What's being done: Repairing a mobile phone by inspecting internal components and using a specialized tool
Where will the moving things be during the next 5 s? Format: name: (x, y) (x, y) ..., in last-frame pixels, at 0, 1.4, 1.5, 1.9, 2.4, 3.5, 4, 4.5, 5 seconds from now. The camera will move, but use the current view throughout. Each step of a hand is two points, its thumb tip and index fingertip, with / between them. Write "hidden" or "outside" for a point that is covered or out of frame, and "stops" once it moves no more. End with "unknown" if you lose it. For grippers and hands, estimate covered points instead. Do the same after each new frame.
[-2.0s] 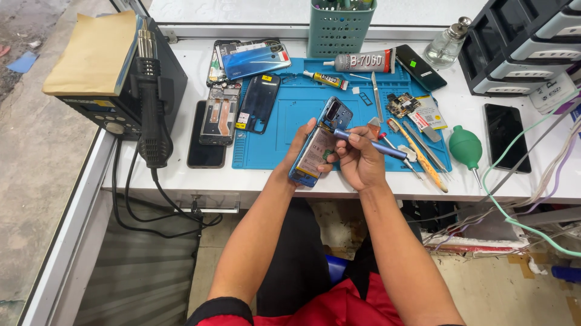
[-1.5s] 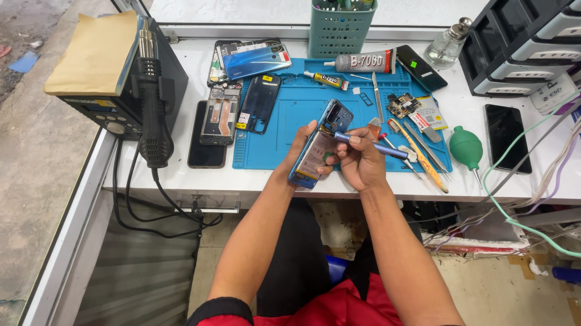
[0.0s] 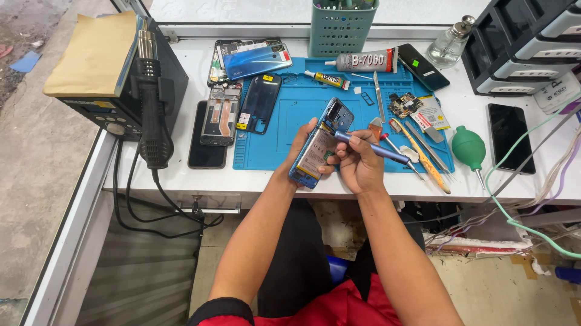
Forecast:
right hand: (354, 138)/(355, 135) (349, 141)/(351, 138) (349, 141)/(351, 139) (346, 144)/(350, 142) stops

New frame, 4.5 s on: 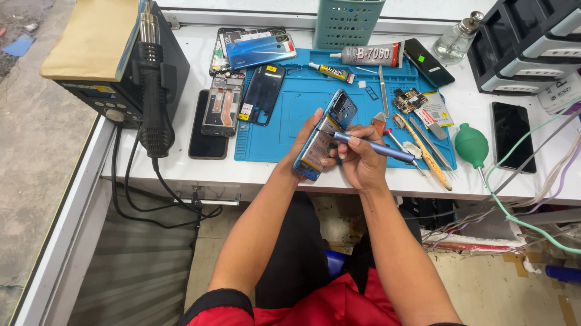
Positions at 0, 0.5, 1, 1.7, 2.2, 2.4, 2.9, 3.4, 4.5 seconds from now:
blue smartphone with exposed battery: (325, 136) (325, 137) (325, 139) (325, 136) (325, 136) (324, 136) (324, 136) (323, 136) (314, 127)
blue pen-shaped precision tool: (372, 147) (371, 145) (371, 146) (374, 145) (373, 145) (373, 145) (370, 147) (375, 144) (383, 157)
left hand: (319, 108)/(352, 130) (319, 110)/(352, 130) (321, 112)/(353, 132) (321, 109)/(354, 129) (321, 109)/(353, 131) (321, 108)/(353, 130) (320, 109)/(355, 130) (314, 108)/(351, 132) (314, 112)/(319, 106)
right hand: (349, 139)/(354, 137) (348, 140)/(352, 137) (351, 140)/(353, 138) (354, 133)/(356, 136) (353, 134)/(356, 138) (352, 135)/(355, 137) (347, 140)/(351, 142) (361, 136)/(361, 137) (370, 139)/(371, 135)

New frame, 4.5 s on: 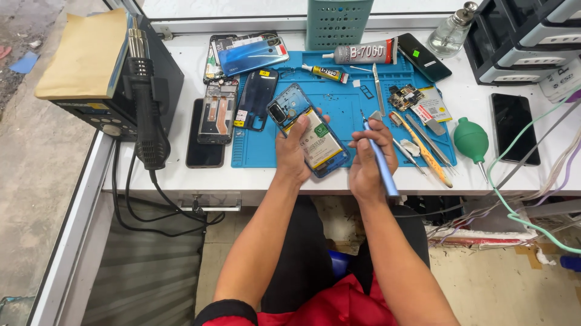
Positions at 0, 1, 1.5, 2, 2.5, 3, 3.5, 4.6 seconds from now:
blue smartphone with exposed battery: (308, 130) (339, 151) (334, 134) (329, 136) stops
blue pen-shaped precision tool: (379, 158) (406, 137) (388, 152) (383, 153) stops
left hand: (306, 116)/(312, 109) (317, 141)/(358, 152) (316, 132)/(342, 137) stops
right hand: (365, 140)/(366, 136) (372, 122)/(371, 124) (365, 139)/(373, 136) (361, 138)/(368, 138) stops

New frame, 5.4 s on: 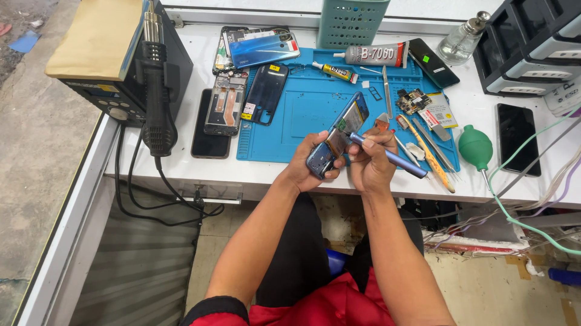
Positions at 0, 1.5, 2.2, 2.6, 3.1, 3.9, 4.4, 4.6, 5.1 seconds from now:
left hand: (327, 132)/(347, 141) (324, 131)/(346, 140) (323, 130)/(350, 137) (322, 126)/(352, 137) stops
right hand: (365, 140)/(373, 142) (361, 143)/(369, 144) (356, 145)/(365, 145) (354, 146)/(363, 146) (359, 142)/(368, 143) (352, 147)/(360, 147) stops

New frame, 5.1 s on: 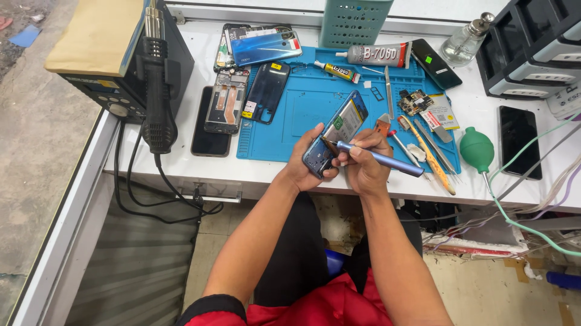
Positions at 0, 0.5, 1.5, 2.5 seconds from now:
right hand: (351, 148)/(360, 148) (352, 145)/(360, 144) (358, 143)/(363, 143) (362, 139)/(367, 141)

